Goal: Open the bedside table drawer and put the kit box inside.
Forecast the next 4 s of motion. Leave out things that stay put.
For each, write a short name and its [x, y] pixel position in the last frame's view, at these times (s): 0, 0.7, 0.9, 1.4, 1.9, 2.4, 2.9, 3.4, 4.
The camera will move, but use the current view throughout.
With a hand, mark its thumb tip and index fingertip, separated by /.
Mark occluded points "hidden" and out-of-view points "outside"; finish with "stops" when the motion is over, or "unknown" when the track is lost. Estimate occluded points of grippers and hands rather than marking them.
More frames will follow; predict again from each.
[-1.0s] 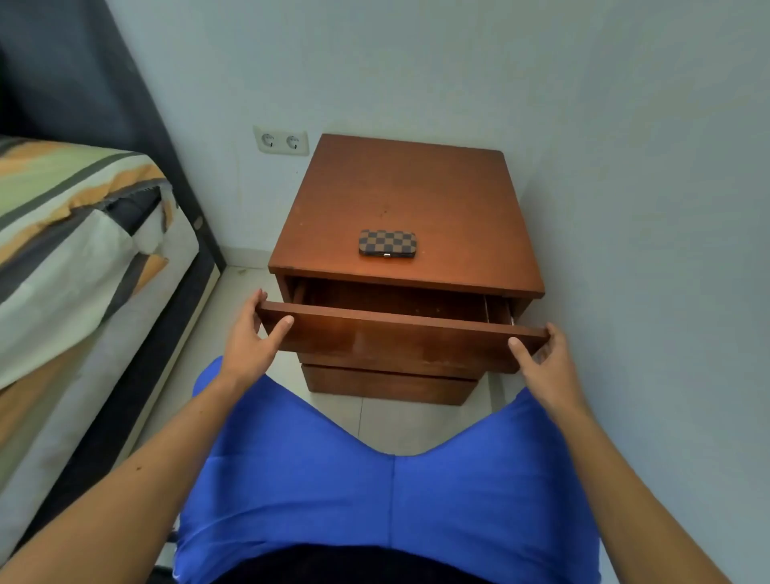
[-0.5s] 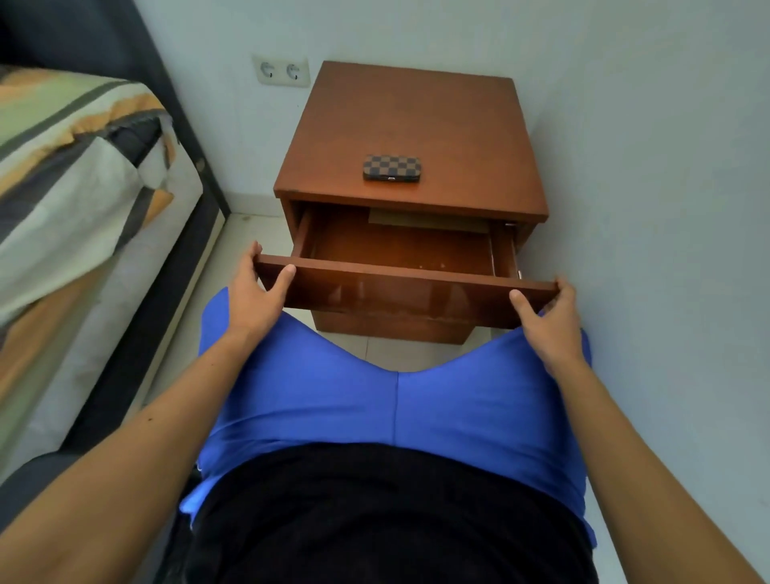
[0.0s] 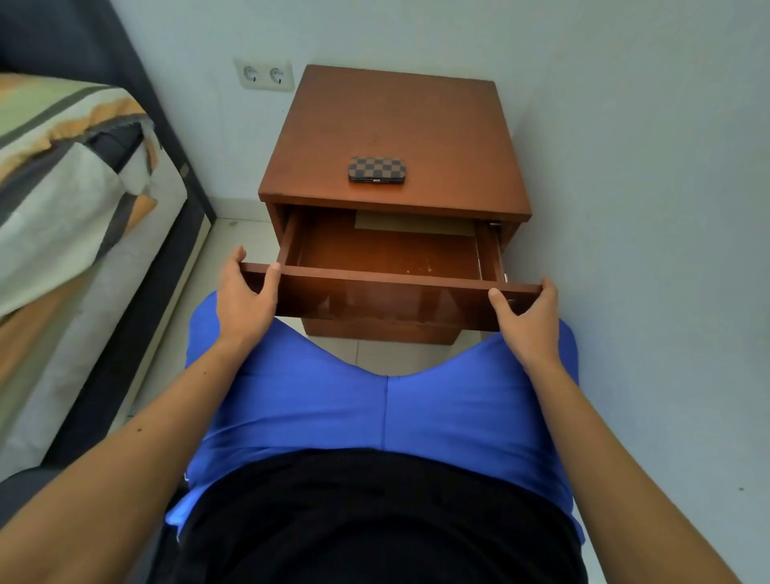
brown checkered kit box: [377, 170] [377, 170] [375, 165] [377, 198] [372, 244] [361, 182] [361, 182] hidden hidden
wooden drawer: [389, 289] [384, 292] [384, 292] [384, 292] [384, 292] [384, 292] [383, 263] [383, 234] [385, 224]
left hand: [275, 265]/[239, 248] [348, 167]/[338, 144] stops
right hand: [493, 290]/[543, 277] [391, 184]/[411, 145] [386, 184]/[391, 151] [393, 230]/[391, 196] [387, 279]/[384, 249] [378, 249]/[379, 232] [379, 258]/[394, 180] [385, 224]/[400, 184] [399, 173]/[408, 164]

